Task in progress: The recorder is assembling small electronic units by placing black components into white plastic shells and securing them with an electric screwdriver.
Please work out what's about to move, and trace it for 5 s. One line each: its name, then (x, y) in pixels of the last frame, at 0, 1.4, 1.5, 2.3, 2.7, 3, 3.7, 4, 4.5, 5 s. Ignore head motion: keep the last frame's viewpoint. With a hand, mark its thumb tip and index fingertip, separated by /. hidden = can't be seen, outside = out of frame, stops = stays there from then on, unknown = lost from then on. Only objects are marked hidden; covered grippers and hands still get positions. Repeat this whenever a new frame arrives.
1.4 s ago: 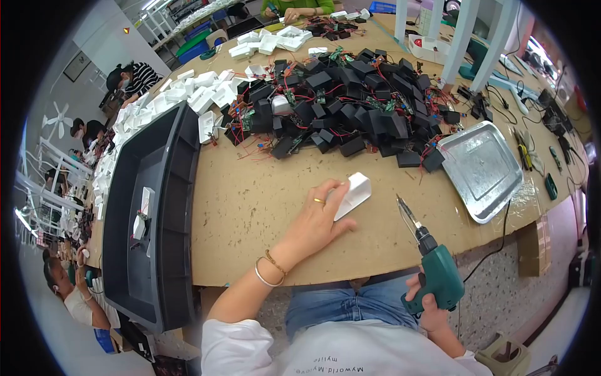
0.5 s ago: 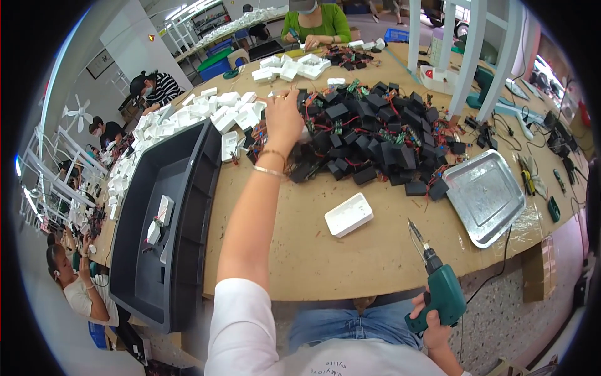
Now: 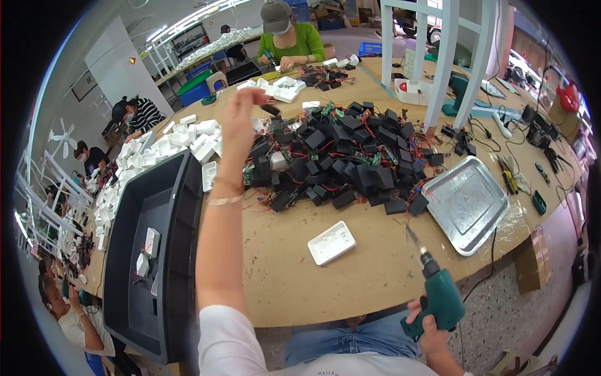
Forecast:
green soldering gun: (442, 296) (441, 278) (441, 278) (444, 286) (424, 305) (422, 312) (414, 304) (414, 301) (415, 297) (417, 290)
white plastic shell: (332, 243) (332, 243) (332, 243) (354, 251) stops
black component with wires: (269, 109) hidden hidden (295, 278) stops
left hand: (249, 89)/(261, 91) (319, 250)/(319, 252) (317, 243)/(317, 245) (352, 265)/(345, 262) (348, 259)/(341, 257) stops
right hand: (426, 316)/(423, 289) (396, 298)/(410, 270) (396, 298)/(410, 269) (405, 304)/(418, 279) (403, 324)/(405, 297) (399, 327)/(401, 308) (392, 321)/(395, 304) (394, 320)/(396, 304) (395, 316)/(397, 300) (401, 311)/(401, 294)

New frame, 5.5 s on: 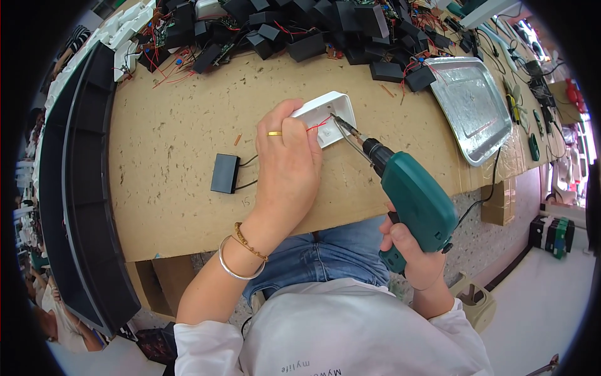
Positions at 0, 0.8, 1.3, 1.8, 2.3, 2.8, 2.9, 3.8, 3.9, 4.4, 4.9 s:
green soldering gun: (417, 198) (416, 199) (418, 199) (419, 201) (425, 206) (428, 212) (429, 213) (440, 219) (443, 221) (440, 222) (438, 222)
left hand: (313, 135)/(304, 126) (314, 135)/(303, 125) (314, 136)/(304, 124) (313, 135)/(304, 124) (313, 134)/(304, 123) (313, 133)/(304, 124) (312, 134)/(303, 125) (323, 132)/(303, 125) (323, 130)/(305, 124) (318, 131)/(313, 126) (322, 126)/(316, 124)
right hand: (393, 229)/(389, 202) (394, 230)/(387, 211) (394, 231)/(387, 213) (395, 232)/(388, 212) (399, 238)/(398, 203) (402, 244)/(399, 211) (403, 245)/(399, 213) (409, 252)/(404, 218) (412, 253)/(406, 216) (416, 255)/(408, 208) (412, 254)/(406, 208)

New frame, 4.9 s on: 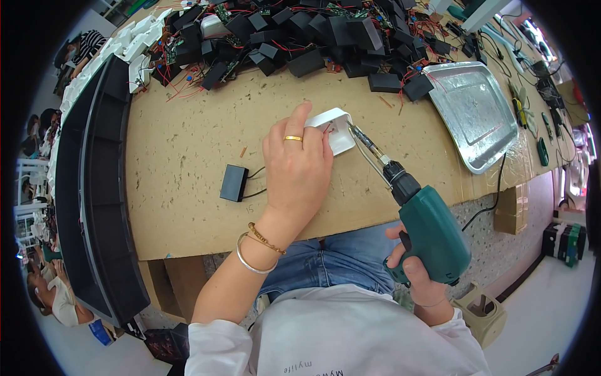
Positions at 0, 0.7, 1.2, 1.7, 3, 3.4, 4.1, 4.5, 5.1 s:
green soldering gun: (433, 231) (413, 218) (408, 211) (410, 213) (412, 212) (412, 212) (418, 217) stops
right hand: (404, 262)/(403, 217) (386, 247)/(389, 219) (382, 239)/(384, 209) (384, 240)/(384, 213) (382, 240)/(386, 222) (385, 237)/(387, 218) (390, 243)/(393, 218) (385, 243)/(387, 222) (391, 242)/(387, 228)

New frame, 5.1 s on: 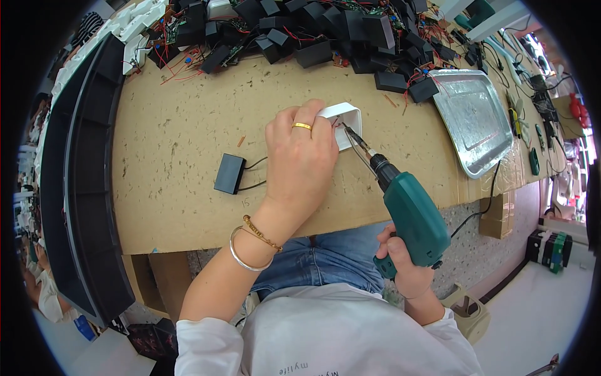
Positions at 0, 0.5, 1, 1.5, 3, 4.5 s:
green soldering gun: (415, 216) (419, 220) (440, 238) (453, 238) (438, 200) (444, 212)
white plastic shell: (336, 127) (337, 127) (336, 127) (335, 127) (65, 210) (65, 210)
white plastic shell: (133, 55) (133, 55) (133, 55) (133, 55) (143, 52) (291, 124)
right hand: (391, 241)/(386, 227) (395, 245)/(391, 224) (412, 263)/(408, 235) (428, 259)/(420, 225) (418, 217)/(416, 199) (431, 235)/(422, 200)

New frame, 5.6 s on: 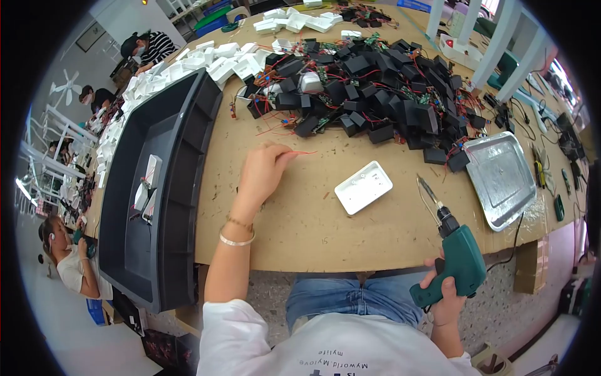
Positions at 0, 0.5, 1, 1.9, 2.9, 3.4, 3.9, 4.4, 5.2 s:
green soldering gun: (462, 258) (454, 236) (468, 252) (467, 284) (441, 296) (444, 295) stops
white plastic shell: (363, 187) (363, 187) (395, 207) (407, 215) (409, 215) stops
left hand: (292, 156)/(288, 155) (357, 196)/(355, 196) (380, 214)/(373, 212) (395, 225)/(391, 224) (397, 225)/(396, 219) stops
right hand: (448, 279)/(445, 250) (410, 251)/(421, 230) (429, 261)/(441, 235) (437, 292)/(446, 266) (413, 311)/(423, 296) (418, 310)/(423, 299) (425, 310)/(424, 296) (428, 313)/(422, 303) (425, 312)/(421, 302)

